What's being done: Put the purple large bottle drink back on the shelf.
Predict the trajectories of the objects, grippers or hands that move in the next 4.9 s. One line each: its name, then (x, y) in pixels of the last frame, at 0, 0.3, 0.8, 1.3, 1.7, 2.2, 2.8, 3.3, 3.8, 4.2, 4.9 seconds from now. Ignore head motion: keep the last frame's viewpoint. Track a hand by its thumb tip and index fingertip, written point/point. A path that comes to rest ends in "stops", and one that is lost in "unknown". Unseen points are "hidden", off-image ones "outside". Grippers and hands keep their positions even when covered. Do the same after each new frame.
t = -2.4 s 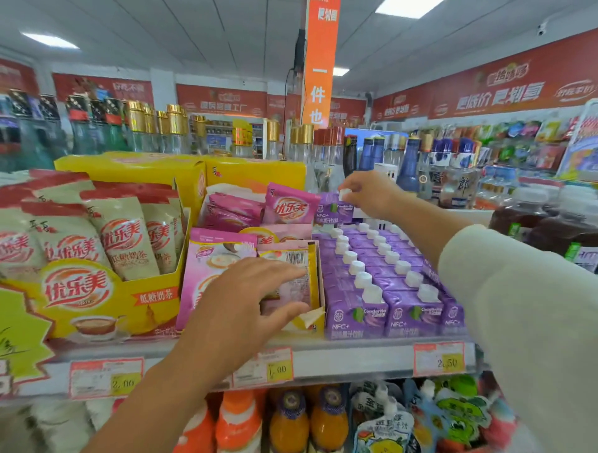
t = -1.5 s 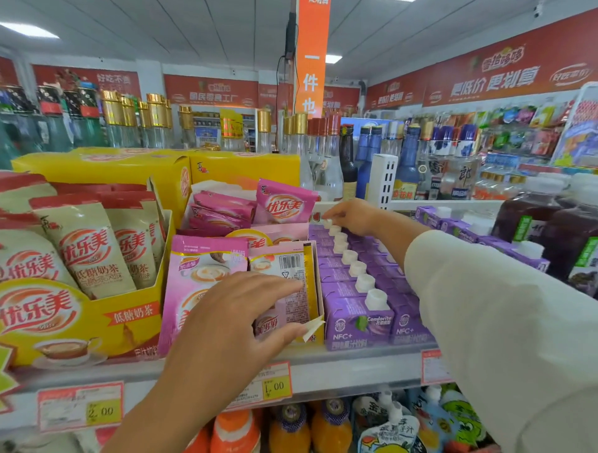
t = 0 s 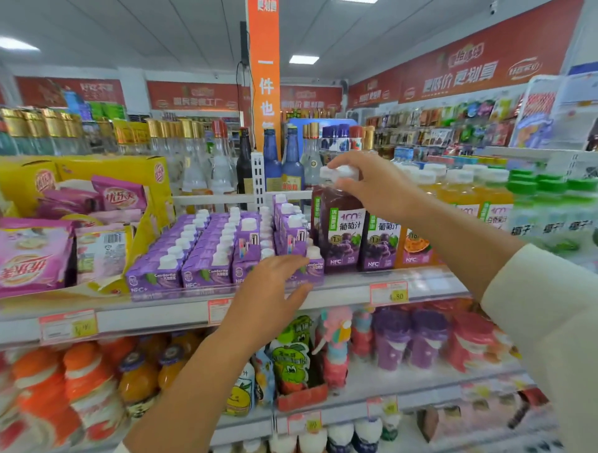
large purple grape juice bottle: (340, 222) (368, 220) (422, 404) (456, 426) (455, 404) (444, 408) (443, 413) (448, 403) (432, 399) (409, 355) (349, 214)
left hand: (311, 280)/(310, 251) (349, 303)/(327, 239) outside/(418, 398) outside/(453, 419) outside/(449, 417) outside/(431, 423) outside/(433, 426) outside/(422, 393) outside/(412, 402) (422, 420)/(388, 353) (298, 282)/(288, 245)
right hand: (337, 174)/(328, 161) (388, 143)/(384, 127) (434, 330)/(423, 310) (470, 362)/(459, 341) (491, 355)/(477, 336) (487, 361)/(475, 341) (487, 362)/(478, 343) (485, 357)/(484, 343) (463, 345)/(457, 329) (427, 302)/(415, 277) (343, 174)/(328, 151)

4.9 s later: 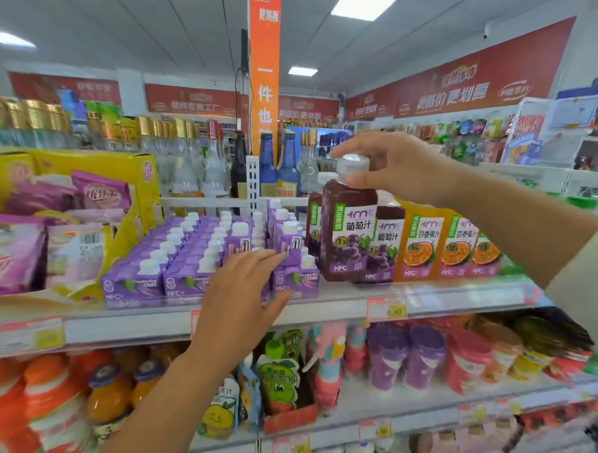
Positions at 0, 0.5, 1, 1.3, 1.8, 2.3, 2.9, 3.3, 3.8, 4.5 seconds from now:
large purple grape juice bottle: (349, 222) (342, 236) stops
large purple grape juice bottle: (316, 217) (316, 217) (316, 217) (319, 215) (345, 110) (382, 250) (434, 369) (439, 374) (433, 368) (439, 373)
left hand: (291, 294)/(281, 253) (287, 295)/(280, 262) (289, 289)/(283, 258) (290, 288)/(284, 259) (303, 271)/(293, 230) (395, 325)/(371, 260) outside/(435, 401) outside/(438, 393) (462, 439)/(420, 374) (465, 440)/(439, 392)
right hand: (343, 179)/(328, 154) (339, 199)/(325, 183) (325, 175)/(314, 171) (322, 185)/(309, 176) (377, 45)/(365, 14) (412, 167)/(410, 148) (463, 301)/(465, 291) (463, 304)/(469, 298) (479, 318)/(479, 304) (476, 318)/(479, 307)

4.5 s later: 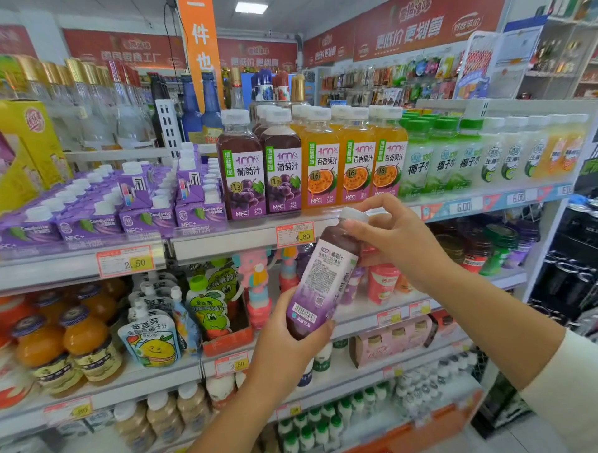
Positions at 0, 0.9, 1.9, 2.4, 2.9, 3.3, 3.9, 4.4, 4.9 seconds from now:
large purple grape juice bottle: (326, 276) (317, 274) (136, 50) (210, 108) (220, 138) (217, 140) (223, 133) (223, 133) hidden
large purple grape juice bottle: (282, 164) (282, 164) (282, 164) (282, 164) (282, 164) (282, 164) (281, 164) (294, 96) (353, 263)
left hand: (335, 320)/(317, 288) (318, 317)/(296, 278) (149, 151)/(123, 106) (185, 179)/(187, 152) (186, 177)/(186, 152) (186, 175)/(186, 152) (222, 163)/(218, 132) (241, 162)/(228, 126) (379, 303)/(350, 268)
right hand: (344, 223)/(352, 215) (342, 221)/(341, 210) outside (213, 71)/(206, 48) (231, 115)/(220, 103) (233, 115)/(218, 108) (270, 123)/(258, 114) (289, 44)/(288, 4) (352, 204)/(358, 191)

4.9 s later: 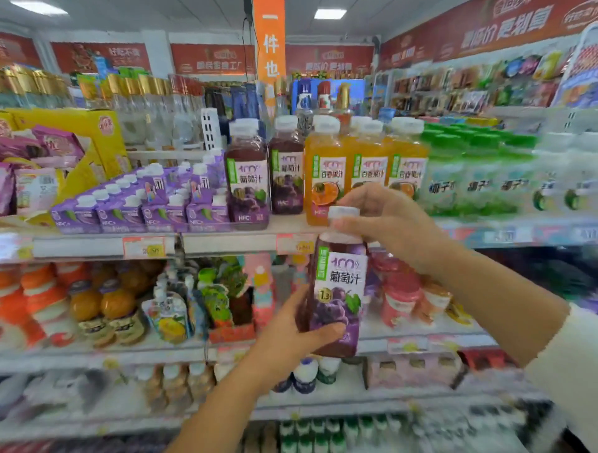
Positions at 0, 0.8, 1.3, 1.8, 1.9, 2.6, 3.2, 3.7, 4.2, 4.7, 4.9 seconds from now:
large purple grape juice bottle: (336, 283) (363, 319) (357, 310) (347, 311) (348, 310) (356, 315) (354, 319) (356, 316) (351, 318) (343, 311) (328, 270)
left hand: (346, 330)/(332, 287) (371, 364)/(356, 318) (347, 361)/(344, 318) (337, 357)/(316, 299) (335, 356)/(317, 299) (350, 367)/(328, 311) (343, 377)/(332, 313) (337, 360)/(332, 307) (334, 364)/(323, 307) (324, 360)/(315, 310) (315, 322)/(305, 273)
right hand: (332, 223)/(340, 210) (374, 258)/(376, 251) (377, 258)/(386, 245) (365, 266)/(375, 248) (375, 266)/(380, 252) (383, 266)/(382, 252) (385, 275)/(378, 251) (393, 272)/(389, 246) (393, 288)/(384, 262) (379, 279)/(372, 246) (352, 226)/(343, 199)

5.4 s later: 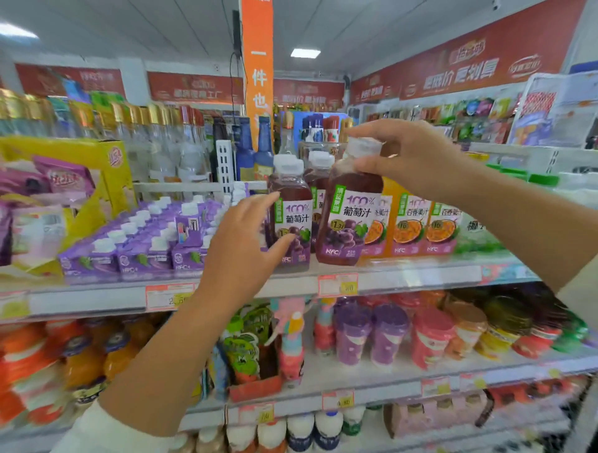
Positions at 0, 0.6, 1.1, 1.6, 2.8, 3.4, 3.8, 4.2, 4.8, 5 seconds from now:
large purple grape juice bottle: (350, 204) (331, 215) stops
large purple grape juice bottle: (319, 191) (319, 191) (319, 191) (324, 168) (406, 295) (427, 370) (435, 376) (450, 384) (479, 417) (474, 414)
left hand: (293, 232)/(277, 191) (300, 197)/(289, 146) (302, 187)/(301, 153) (300, 188)/(302, 154) (417, 361)/(397, 313) (437, 427)/(442, 415) (465, 446)/(418, 380) outside/(442, 408) (465, 443)/(455, 418) outside/(459, 417)
right hand: (353, 160)/(342, 131) (325, 179)/(317, 158) (324, 153)/(314, 150) (320, 136)/(308, 127) (446, 226)/(443, 219) (466, 313)/(469, 304) (476, 323)/(481, 319) (518, 335)/(505, 325) (535, 362)/(530, 352) (526, 358)/(516, 347)

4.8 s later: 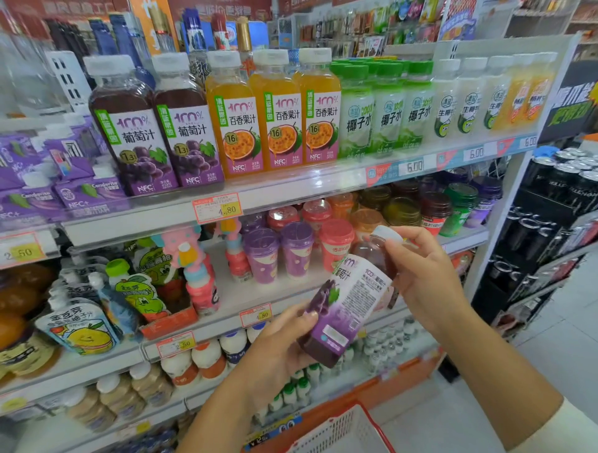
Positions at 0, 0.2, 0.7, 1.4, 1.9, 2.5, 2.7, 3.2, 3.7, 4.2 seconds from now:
large purple grape juice bottle: (349, 299) (346, 297) (367, 279) outside outside (167, 76) (167, 67) (179, 77) stops
large purple grape juice bottle: (185, 82) (185, 82) (185, 82) (185, 82) (185, 82) (185, 82) (185, 82) (188, 78) outside (273, 72)
left hand: (322, 321)/(327, 305) (348, 339)/(331, 302) (359, 319)/(339, 279) (214, 63)/(196, 25) (141, 69)/(152, 44) (147, 78)/(155, 49) (149, 77)/(157, 47) (154, 79)/(158, 47) (159, 65)/(152, 24) (274, 107)/(249, 57)
right hand: (384, 242)/(384, 235) (380, 241)/(375, 234) (386, 226)/(384, 217) outside outside (178, 63)/(165, 50) (163, 41)/(160, 41) (184, 54)/(158, 55) outside outside

